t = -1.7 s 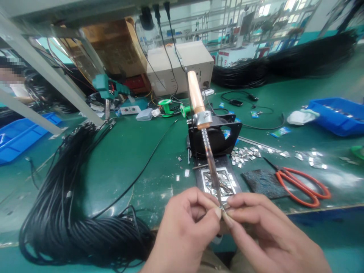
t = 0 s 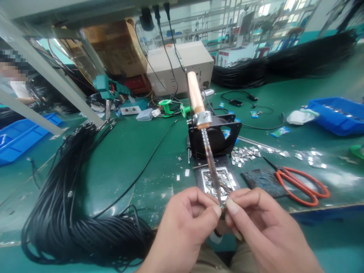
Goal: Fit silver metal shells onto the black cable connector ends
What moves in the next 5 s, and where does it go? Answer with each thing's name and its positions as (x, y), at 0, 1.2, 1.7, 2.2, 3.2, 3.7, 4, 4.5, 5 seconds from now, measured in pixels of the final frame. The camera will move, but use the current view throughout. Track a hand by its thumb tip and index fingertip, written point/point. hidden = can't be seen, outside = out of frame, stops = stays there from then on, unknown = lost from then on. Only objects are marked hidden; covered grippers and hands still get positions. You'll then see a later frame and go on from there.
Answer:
left hand: (225, 205)/(219, 215) (228, 213)/(219, 215) (226, 208)/(218, 216) (228, 214)/(221, 218) (225, 211)/(220, 215) stops

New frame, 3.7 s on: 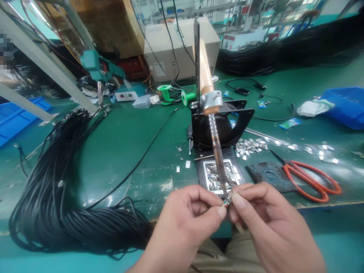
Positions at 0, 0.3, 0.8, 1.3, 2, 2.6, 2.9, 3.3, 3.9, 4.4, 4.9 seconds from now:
black cable with silver connector: (227, 202) (227, 201) (226, 201) (227, 202) (225, 202) (226, 201) (226, 201) (226, 202) (229, 210) (232, 213) (234, 215)
thin solder wire: hidden hidden hidden hidden hidden hidden hidden (235, 209) (237, 217) (244, 221) (243, 222)
left hand: (229, 208)/(222, 211) (229, 208)/(221, 209) (229, 207)/(223, 211) (229, 208)/(224, 212) (227, 205)/(221, 210) (229, 206)/(223, 212) (228, 205)/(220, 211) (228, 207)/(219, 213) (235, 213)/(221, 216) (241, 223)/(227, 219) (245, 222)/(231, 221)
right hand: (232, 193)/(236, 206) (231, 193)/(234, 206) (230, 192)/(233, 204) (230, 192)/(233, 204) (230, 193)/(234, 204) (228, 193)/(234, 206) (231, 195)/(234, 207) (236, 214)/(242, 225) (242, 224)/(250, 240) (244, 227)/(252, 241) (243, 227)/(251, 240)

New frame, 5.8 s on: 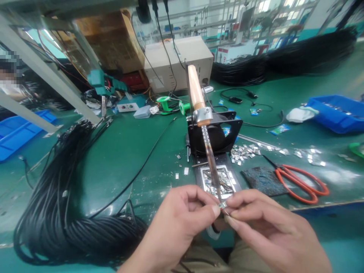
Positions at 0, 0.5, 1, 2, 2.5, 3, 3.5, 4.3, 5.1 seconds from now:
left hand: (226, 211)/(219, 212) (225, 212)/(217, 208) (225, 207)/(216, 206) (225, 206)/(215, 207) (228, 204)/(216, 207) (225, 203)/(216, 206) stops

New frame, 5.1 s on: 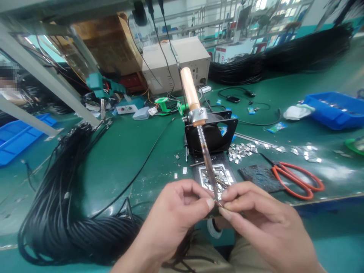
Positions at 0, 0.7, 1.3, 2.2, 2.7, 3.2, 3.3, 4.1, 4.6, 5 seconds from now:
black cable with silver connector: (218, 202) (223, 211) (222, 209) (221, 210) (222, 209) (221, 209) (221, 209) (222, 206) (223, 207) (224, 209)
thin solder wire: (220, 206) hidden hidden hidden hidden hidden hidden hidden (228, 221) (224, 218)
left hand: (220, 202)/(212, 205) (225, 215)/(221, 220) (222, 213)/(220, 219) (219, 205)/(221, 220) (222, 211)/(221, 218) (222, 212)/(221, 218) (222, 212)/(221, 219) (221, 210)/(216, 217) (223, 209)/(216, 217) (224, 213)/(215, 217)
right hand: (224, 211)/(226, 220) (231, 207)/(234, 218) (230, 207)/(231, 215) (228, 205)/(231, 215) (229, 206)/(232, 217) (227, 206)/(231, 217) (227, 204)/(232, 216) (235, 208)/(234, 212) (234, 223)/(236, 231) (226, 221)/(226, 226)

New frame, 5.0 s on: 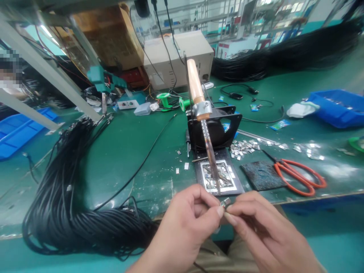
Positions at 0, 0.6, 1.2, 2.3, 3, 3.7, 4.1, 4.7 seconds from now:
black cable with silver connector: (226, 203) (225, 202) (225, 203) (221, 196) (221, 195) (221, 195) (221, 195) (222, 198)
thin solder wire: (226, 212) (233, 211) (229, 211) (225, 201) (224, 199) (224, 198) (224, 199) (228, 201)
left hand: (225, 207)/(217, 211) (225, 203)/(220, 208) (225, 203)/(222, 209) (220, 197)/(215, 203) (218, 197)/(215, 199) (218, 192)/(215, 198) (219, 193)/(215, 198) (222, 203)/(217, 206)
right hand: (228, 214)/(227, 219) (240, 217)/(241, 219) (236, 215)/(238, 224) (233, 205)/(232, 212) (232, 201)/(230, 209) (231, 201)/(230, 209) (232, 202)/(230, 210) (236, 205)/(236, 214)

